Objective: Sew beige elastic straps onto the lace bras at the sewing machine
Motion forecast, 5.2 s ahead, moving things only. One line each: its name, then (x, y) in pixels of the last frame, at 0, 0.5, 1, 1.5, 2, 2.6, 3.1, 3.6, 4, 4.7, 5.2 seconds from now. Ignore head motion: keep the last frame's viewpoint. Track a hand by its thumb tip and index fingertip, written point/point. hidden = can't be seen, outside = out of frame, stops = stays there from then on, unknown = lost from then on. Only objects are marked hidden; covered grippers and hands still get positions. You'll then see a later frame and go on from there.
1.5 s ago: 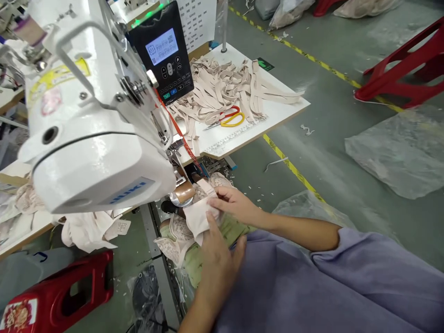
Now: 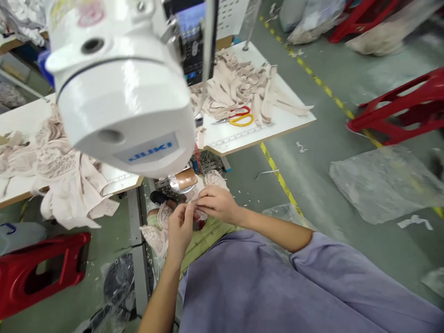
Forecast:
beige lace bra: (189, 209) (196, 208) (186, 207) (189, 211) (186, 213) (185, 213) (183, 210) (187, 209) (177, 207) (183, 192) (184, 191)
red and yellow scissors: (236, 117) (232, 121) (236, 203) (215, 214) (216, 218) (231, 207) (229, 114) stops
left hand: (193, 205)/(195, 216) (184, 207)/(186, 219) (182, 206)/(186, 217) (186, 211)/(191, 220) (183, 210)/(186, 219) (179, 210)/(183, 219) (197, 214)/(200, 227) (190, 230)/(207, 199) (217, 234)/(184, 201) (192, 202)/(182, 179) (189, 201)/(180, 179)
right hand: (196, 210)/(193, 208) (235, 116)/(231, 111) (240, 213)/(233, 199) (219, 222)/(212, 211) (220, 231)/(212, 214) (229, 209)/(224, 201) (205, 211)/(200, 210) (206, 192)/(207, 204) (191, 181)/(193, 181) (181, 158)/(180, 158) (181, 156)/(183, 161)

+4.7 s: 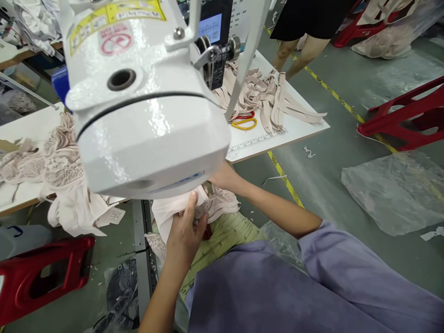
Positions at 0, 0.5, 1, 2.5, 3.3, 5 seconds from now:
beige lace bra: (194, 205) (196, 204) (197, 202) (205, 198) (231, 206) (202, 211)
left hand: (204, 215)/(193, 192) (201, 215)/(192, 191) (201, 214)/(192, 191) (204, 211)/(191, 188) (237, 241)/(242, 219) unknown
right hand: (193, 169)/(191, 169) (193, 167)/(195, 172) (193, 166)/(193, 170) (206, 169)/(202, 168) (236, 217)/(233, 219) (222, 213)/(217, 189)

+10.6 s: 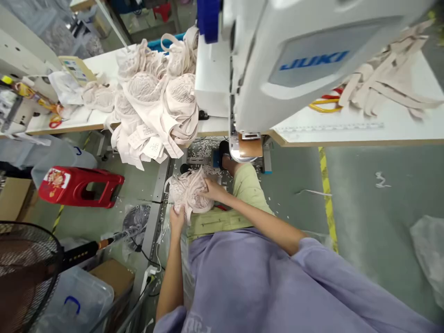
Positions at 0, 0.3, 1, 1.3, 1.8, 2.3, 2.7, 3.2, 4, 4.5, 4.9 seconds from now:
beige lace bra: (189, 192) (190, 210) (249, 214) (258, 214) (280, 214) (286, 200) (288, 202) (290, 199) (271, 201) (265, 195) (265, 205)
left hand: (182, 203)/(177, 200) (170, 220)/(168, 224) (199, 226)/(193, 219) (207, 205)/(205, 199) (285, 198)/(279, 201) (278, 188)/(272, 188) (278, 180)/(268, 189) (284, 184)/(278, 188) (267, 174)/(249, 186) (257, 170)/(244, 182) (264, 181)/(258, 175)
right hand: (197, 191)/(202, 180) (205, 198)/(209, 204) (271, 211)/(274, 217) (279, 213)/(283, 221) (296, 191)/(290, 196) (291, 181)/(281, 182) (288, 185)/(282, 181) (287, 174)/(278, 178) (435, 41)/(440, 45) unknown

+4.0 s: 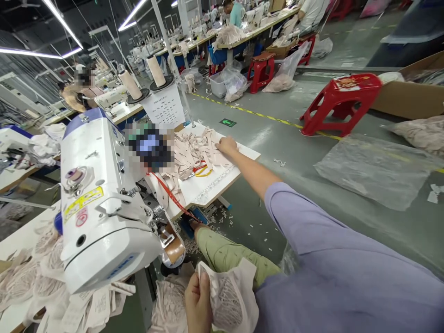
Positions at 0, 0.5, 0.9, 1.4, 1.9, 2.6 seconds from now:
beige lace bra: (228, 296) (217, 297) (223, 310) (229, 326) (224, 315) (213, 300)
beige elastic strap: hidden hidden (211, 267) (211, 260) (210, 251) (198, 271)
left hand: (205, 272)/(206, 291) (197, 274)/(198, 294) (206, 285)/(204, 275) (213, 290)/(217, 305) (205, 289)/(207, 311) (202, 288)/(202, 303)

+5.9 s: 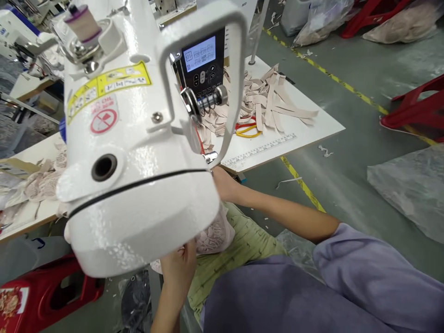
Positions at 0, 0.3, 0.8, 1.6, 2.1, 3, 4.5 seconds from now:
beige lace bra: (214, 233) (215, 226) (219, 220) (221, 220) (223, 219) (224, 218) (218, 219)
left hand: (188, 229)/(191, 217) (193, 228)/(194, 216) (202, 230)/(194, 218) (220, 226)/(209, 205) (219, 223)/(210, 202) (220, 224)/(209, 204) (209, 222)/(191, 216)
right hand: (194, 185)/(194, 184) (195, 184)/(197, 182) (199, 184)/(198, 181) (199, 182)/(199, 180) (200, 180)/(197, 178) (199, 180)/(198, 177) (213, 207)/(215, 194)

